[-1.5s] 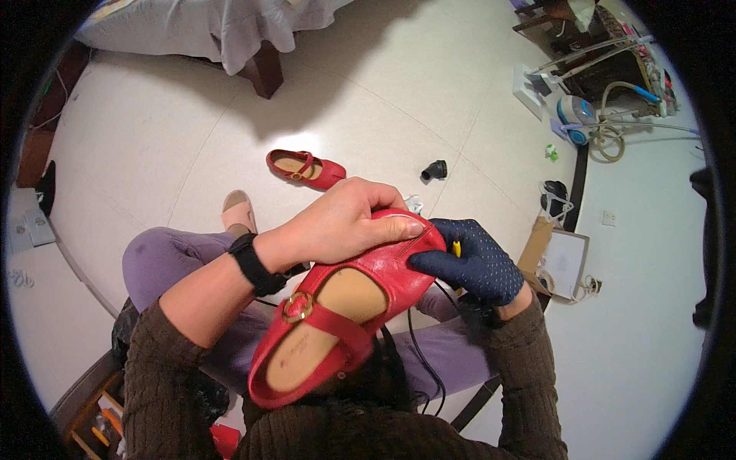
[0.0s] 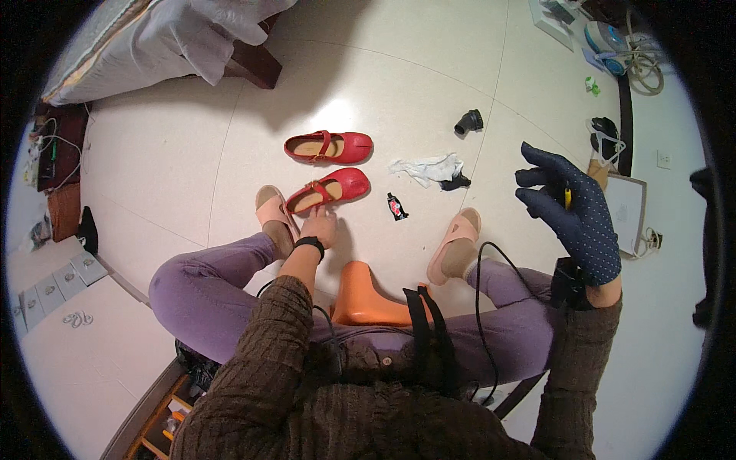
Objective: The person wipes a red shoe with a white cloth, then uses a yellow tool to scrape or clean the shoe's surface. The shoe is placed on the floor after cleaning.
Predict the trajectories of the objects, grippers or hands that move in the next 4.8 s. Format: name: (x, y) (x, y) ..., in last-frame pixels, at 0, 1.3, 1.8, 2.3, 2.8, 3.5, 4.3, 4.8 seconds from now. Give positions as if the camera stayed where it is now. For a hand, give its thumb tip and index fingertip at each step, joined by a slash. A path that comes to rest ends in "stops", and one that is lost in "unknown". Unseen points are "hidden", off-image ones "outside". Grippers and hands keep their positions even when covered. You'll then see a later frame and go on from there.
red leather shoe: (330, 191) (356, 162) stops
yellow utility knife: (567, 199) (544, 192) (501, 196) (555, 154) (544, 106) (450, 200) hidden hidden
left hand: (330, 232)/(327, 214) (446, 204)/(444, 218) (487, 222)/(485, 229) (352, 163)/(347, 191) (250, 220)/(242, 191) (265, 231)/(266, 220) unknown
right hand: (520, 193)/(524, 150) (558, 124)/(517, 117) (509, 142)/(474, 147) (593, 100)/(525, 97) (570, 72)/(530, 65) (447, 160)/(435, 158) unknown

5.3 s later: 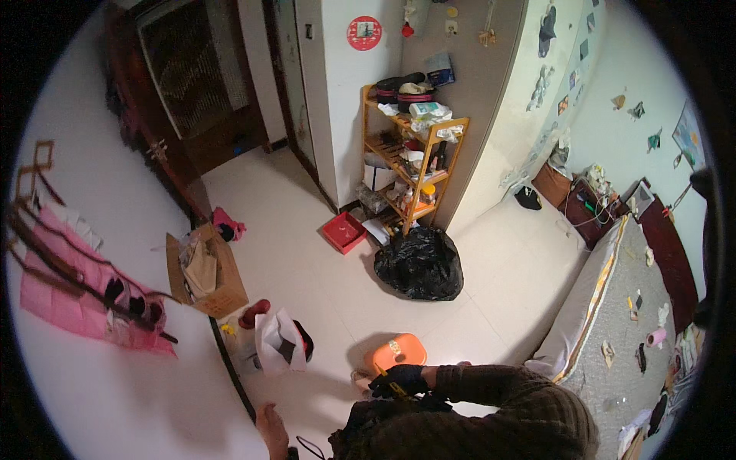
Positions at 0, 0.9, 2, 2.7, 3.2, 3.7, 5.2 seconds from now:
yellow utility knife: (393, 386) (422, 280) (404, 210) (380, 212) (433, 259) (438, 245) (430, 261)
left hand: (265, 404)/(274, 410) (302, 236)/(301, 233) (302, 182)/(291, 183) (291, 169)/(290, 176) (353, 177)/(352, 183) (350, 183)/(346, 179) (346, 188)/(336, 194)
right hand: (380, 378)/(369, 385) (420, 266)/(414, 268) (401, 201)/(398, 209) (382, 196)/(376, 205) (436, 243)/(429, 250) (439, 230)/(434, 235) (428, 250)/(428, 256)

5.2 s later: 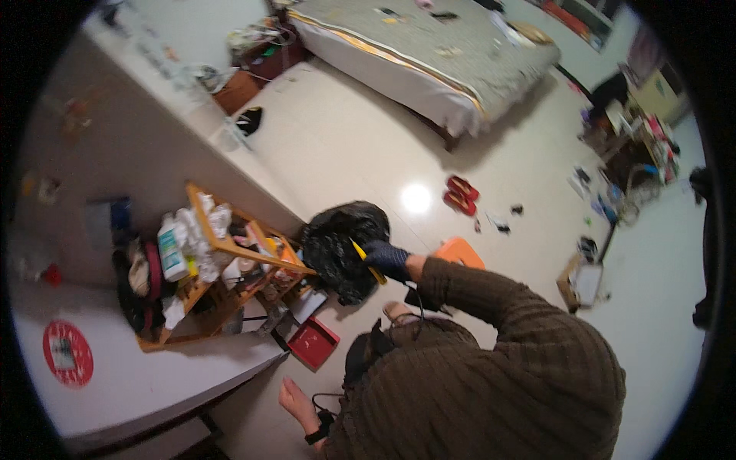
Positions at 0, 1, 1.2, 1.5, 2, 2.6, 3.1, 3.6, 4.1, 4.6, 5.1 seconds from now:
yellow utility knife: (368, 262) (274, 384) (238, 409) (200, 422) outside outside outside outside outside outside outside
left hand: (285, 379)/(296, 389) outside outside outside outside outside outside unknown
right hand: (355, 267)/(359, 265) (260, 382)/(264, 384) (228, 410)/(232, 411) (196, 426)/(200, 426) outside outside outside outside outside outside unknown

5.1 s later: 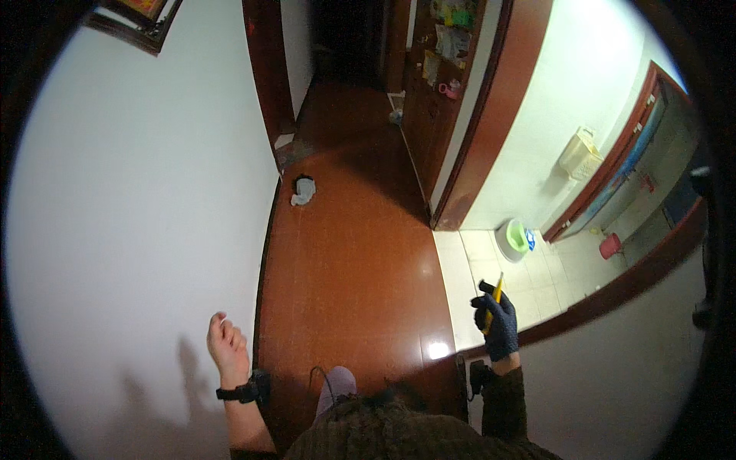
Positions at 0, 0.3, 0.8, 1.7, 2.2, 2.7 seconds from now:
yellow utility knife: (492, 305) (448, 191) (396, 157) (285, 283) (318, 289) (356, 225)
left hand: (215, 316)/(224, 316) (226, 250)/(232, 262) (278, 139)/(289, 142) (232, 222)/(232, 225) (206, 402)/(209, 400) (232, 234)/(235, 240)
right hand: (486, 296)/(481, 285) (443, 182)/(436, 180) (388, 154)/(381, 152) (276, 284)/(272, 293) (312, 284)/(305, 287) (352, 219)/(348, 217)

